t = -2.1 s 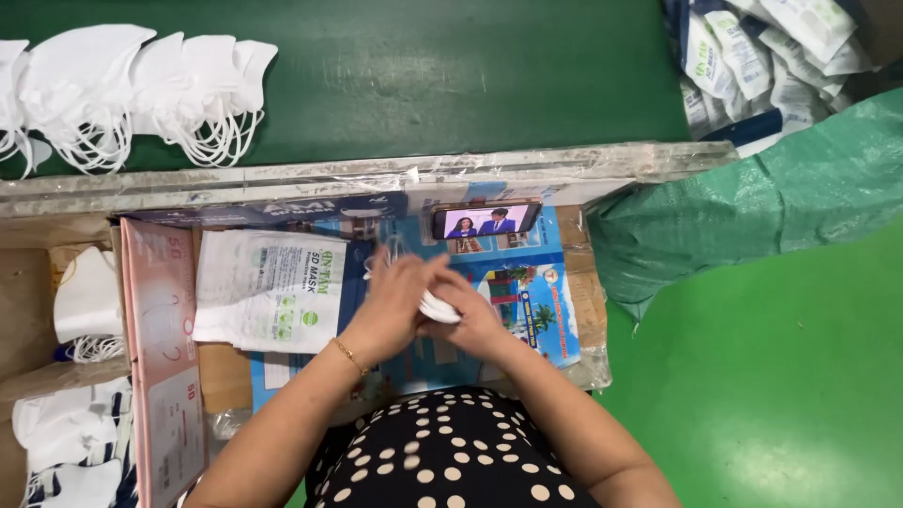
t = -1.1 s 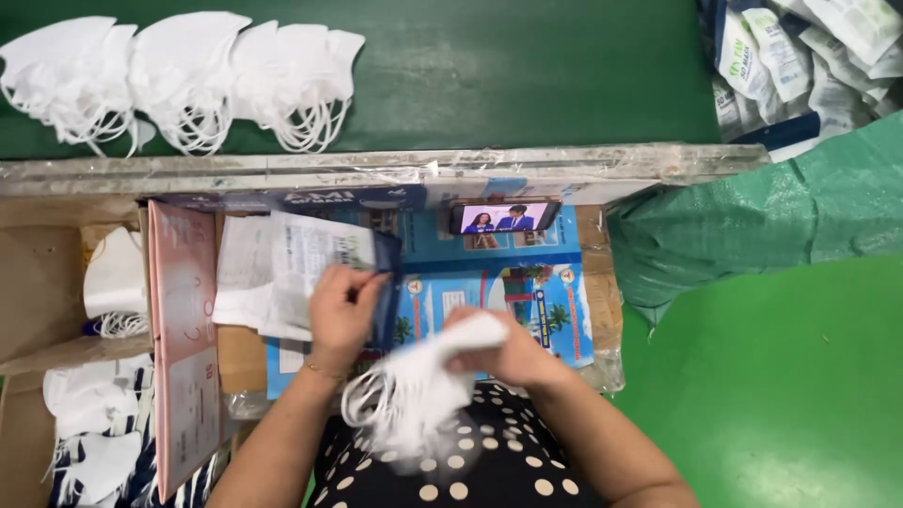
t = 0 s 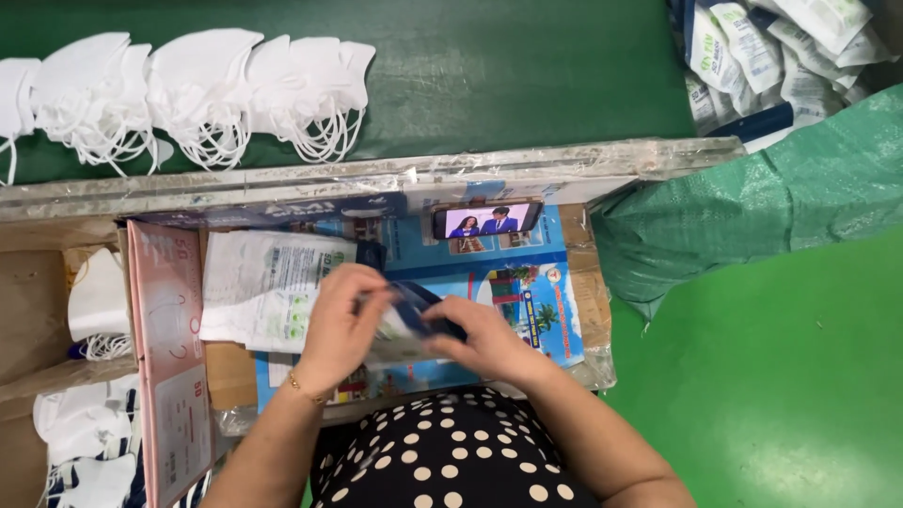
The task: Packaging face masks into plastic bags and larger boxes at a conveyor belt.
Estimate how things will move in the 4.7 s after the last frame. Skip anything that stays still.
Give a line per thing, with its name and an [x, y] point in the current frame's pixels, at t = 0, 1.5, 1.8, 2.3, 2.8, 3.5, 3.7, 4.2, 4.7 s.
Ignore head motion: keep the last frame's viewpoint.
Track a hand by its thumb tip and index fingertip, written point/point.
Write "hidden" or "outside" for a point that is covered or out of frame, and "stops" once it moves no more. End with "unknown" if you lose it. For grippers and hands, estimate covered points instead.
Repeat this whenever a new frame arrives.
stack of white masks: [310, 92] [470, 271] [437, 302] [434, 299] [605, 384] [436, 305] [436, 305] [418, 377] [439, 315]
white and navy mask bag: [286, 291] [286, 291] [286, 291] [286, 291] [286, 291] [288, 293] [288, 292] [298, 292] [350, 316]
left hand: [373, 280]/[371, 284] [449, 310]/[463, 279] [410, 349]/[421, 280] [413, 316]/[422, 274] [366, 310]/[358, 281] [357, 294]/[355, 282] [352, 290]/[355, 280] [377, 309]/[366, 311] [411, 334]/[398, 337]
right hand: [430, 348]/[424, 315] [485, 298]/[488, 250] [437, 332]/[444, 278] [430, 334]/[446, 271] [477, 323]/[470, 308] [463, 333]/[439, 312] [462, 333]/[440, 312] [419, 369]/[414, 336] [425, 315]/[429, 311]

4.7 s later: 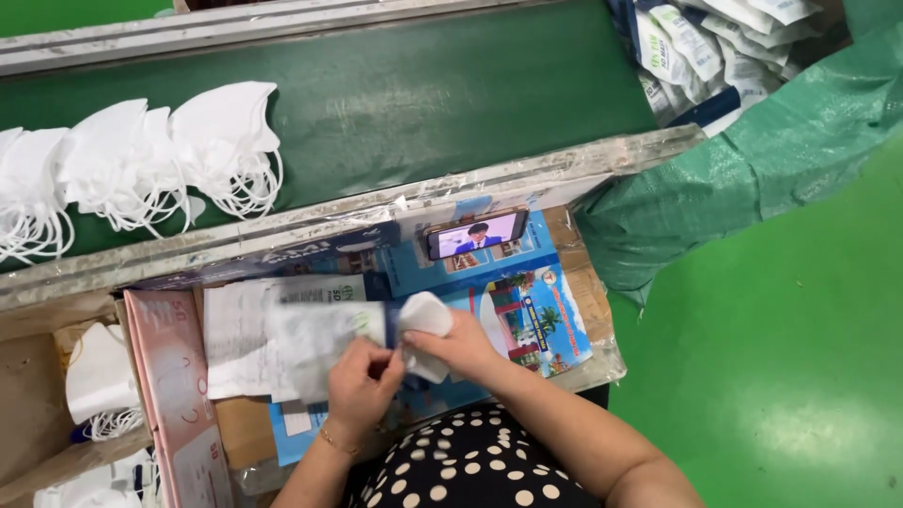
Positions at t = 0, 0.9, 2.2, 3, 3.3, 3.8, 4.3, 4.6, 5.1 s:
stack of white masks: [227, 144] [227, 144] [227, 144] [227, 144] [227, 144] [227, 144] [285, 101] [442, 279] [416, 314]
white and navy mask bag: [336, 346] [422, 414] outside [401, 424] [399, 391] [451, 266] [682, 92] stops
left hand: [401, 356]/[389, 360] [403, 380]/[393, 352] [354, 431]/[351, 429] [394, 399]/[388, 384] [386, 383]/[384, 373] [342, 277]/[323, 243] [297, 126]/[290, 107] [422, 295]/[424, 271] [414, 350]/[401, 272]
right hand: [413, 335]/[416, 331] [428, 400]/[418, 395] [445, 476]/[422, 437] [410, 398]/[403, 386] [419, 385]/[414, 372] [530, 292]/[531, 271] [452, 334]/[449, 324] [468, 296]/[480, 231] [416, 345]/[428, 279]

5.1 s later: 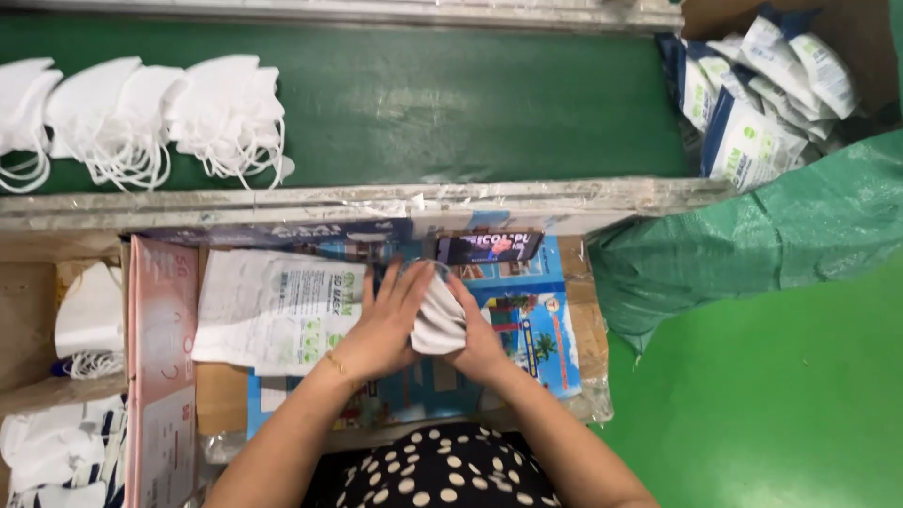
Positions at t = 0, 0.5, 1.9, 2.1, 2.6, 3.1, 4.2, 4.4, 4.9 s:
stack of white masks: [437, 313] [566, 405] [432, 331] [434, 343] hidden hidden hidden hidden hidden
stack of white masks: [226, 110] [226, 110] [226, 110] [226, 110] [226, 110] [226, 110] [490, 295] [482, 323] [562, 350]
white and navy mask bag: [286, 310] [289, 311] [381, 338] [399, 359] [410, 354] [434, 381] [843, 91] stops
white and navy mask bag: hidden hidden [418, 294] [418, 294] [418, 294] [418, 294] [418, 294] [418, 294] [413, 314]
left hand: [424, 348]/[427, 268] [378, 328]/[363, 299] [402, 331]/[384, 289] [401, 350]/[414, 307] [385, 317]/[379, 319] [425, 362]/[421, 353] [452, 316]/[449, 258] [450, 357]/[469, 275] [449, 316]/[452, 278]
right hand: [426, 344]/[451, 280] [532, 361]/[509, 346] [428, 358]/[421, 351] [427, 367]/[416, 341] [431, 374]/[423, 346] [436, 359]/[431, 349] [505, 314]/[509, 287] [473, 346]/[490, 296] [544, 342]/[534, 320]

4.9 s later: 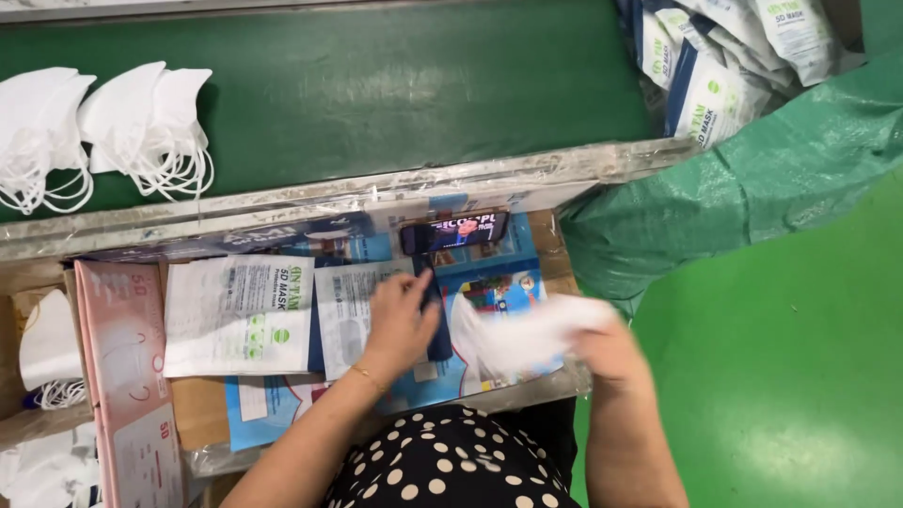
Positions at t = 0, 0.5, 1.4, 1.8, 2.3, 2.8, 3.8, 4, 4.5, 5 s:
stack of white masks: [533, 334] [491, 296] [453, 319] hidden hidden hidden hidden hidden hidden hidden
stack of white masks: [147, 123] [147, 123] [147, 123] [147, 123] [147, 123] [256, 99] [385, 353] [394, 338] [364, 383] [402, 308]
white and navy mask bag: [370, 313] [363, 294] [411, 342] [406, 356] [394, 390] [806, 25] [750, 23] stops
white and navy mask bag: [243, 316] [243, 316] [243, 316] [243, 316] [243, 316] [243, 316] [243, 316] [243, 316] [229, 326] [278, 329]
left hand: [427, 307]/[426, 269] [414, 317]/[412, 279] [417, 315]/[405, 294] [382, 304]/[379, 310] [413, 353]/[406, 345] [285, 135]/[243, 69] [394, 351]/[386, 293] [364, 348]/[364, 302] [327, 307]/[315, 316] [374, 343]/[362, 345]
right hand: [525, 325]/[513, 303] [512, 312]/[501, 286] [443, 345]/[435, 329] [430, 365]/[426, 335] [430, 353]/[424, 345] [567, 244]/[563, 220] [394, 351]/[386, 313] [431, 354]/[413, 331] [420, 376]/[409, 356] [403, 315]/[405, 303]

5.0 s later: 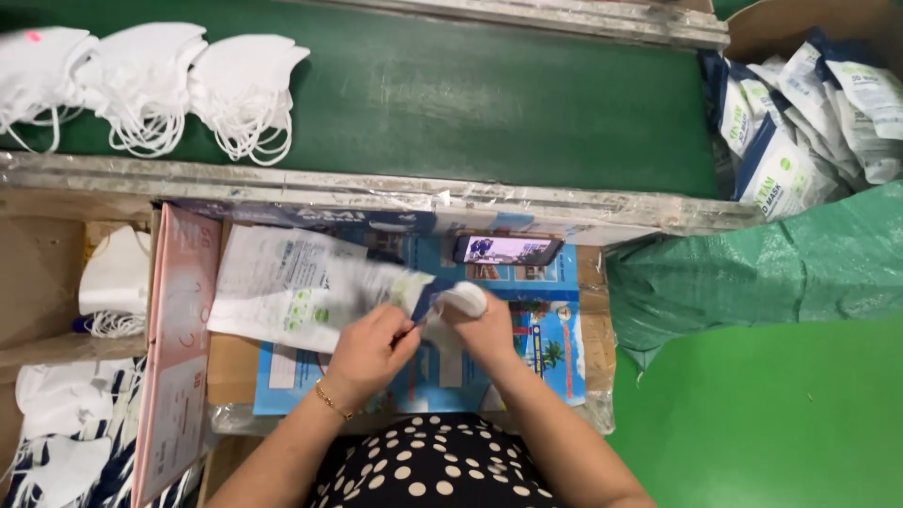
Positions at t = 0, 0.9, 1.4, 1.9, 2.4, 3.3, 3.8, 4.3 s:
stack of white masks: [244, 90] [244, 90] [252, 84] [493, 288] [448, 324] [405, 344] [451, 326] hidden
white and navy mask bag: [360, 299] [416, 368] [735, 132] [793, 38] stops
white and navy mask bag: [271, 282] [271, 282] [271, 282] [271, 282] [271, 282] [357, 293] [402, 329] [414, 348]
left hand: [417, 332]/[405, 332] [427, 339]/[419, 334] [330, 155]/[289, 79] [442, 319]/[451, 290] [434, 340]/[445, 278] [410, 346]/[398, 328] [408, 315]/[394, 264] [426, 325]/[421, 318]
right hand: [443, 312]/[446, 301] [433, 345]/[432, 335] [661, 256]/[656, 238] [485, 316]/[497, 258] [434, 345]/[429, 316] [419, 338]/[426, 315] [440, 355]/[430, 343] [434, 369]/[437, 362]

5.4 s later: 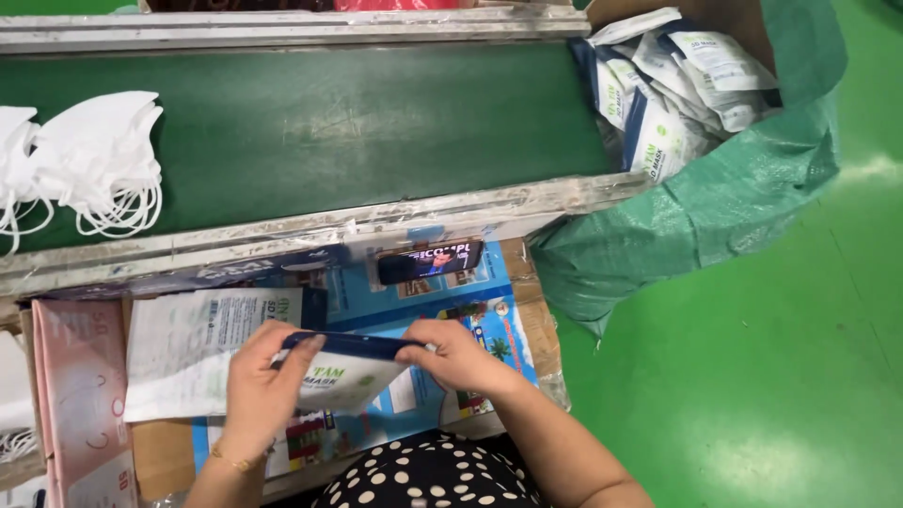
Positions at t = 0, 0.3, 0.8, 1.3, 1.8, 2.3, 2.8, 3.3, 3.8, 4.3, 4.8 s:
stack of white masks: [99, 155] [99, 155] [99, 155] [99, 155] [220, 164] [365, 351] [375, 349] [415, 306] [365, 414] [373, 335] hidden
white and navy mask bag: [347, 370] [338, 376] [373, 390] [712, 99] [704, 71] stops
white and navy mask bag: [214, 346] [214, 346] [214, 346] [214, 346] [214, 346] [214, 346] [214, 346] [217, 338] [263, 334] [282, 350] [344, 389]
left hand: [317, 343]/[317, 343] [350, 364]/[352, 353] [360, 364]/[355, 356] [194, 237]/[132, 193] [211, 181]/[208, 154] [362, 383]/[352, 301] [348, 379]/[354, 324] [321, 347]/[312, 321] [320, 336]/[304, 342] [352, 359]/[341, 362] [337, 351]/[334, 345]
right hand: [401, 357]/[403, 353] [386, 360]/[385, 351] [381, 368]/[387, 359] [551, 238]/[539, 227] [443, 316]/[437, 291] [384, 368]/[380, 316] [391, 366]/[370, 344] [434, 329]/[425, 310] [374, 400]/[370, 371] [373, 356]/[370, 346] [375, 392]/[365, 374]

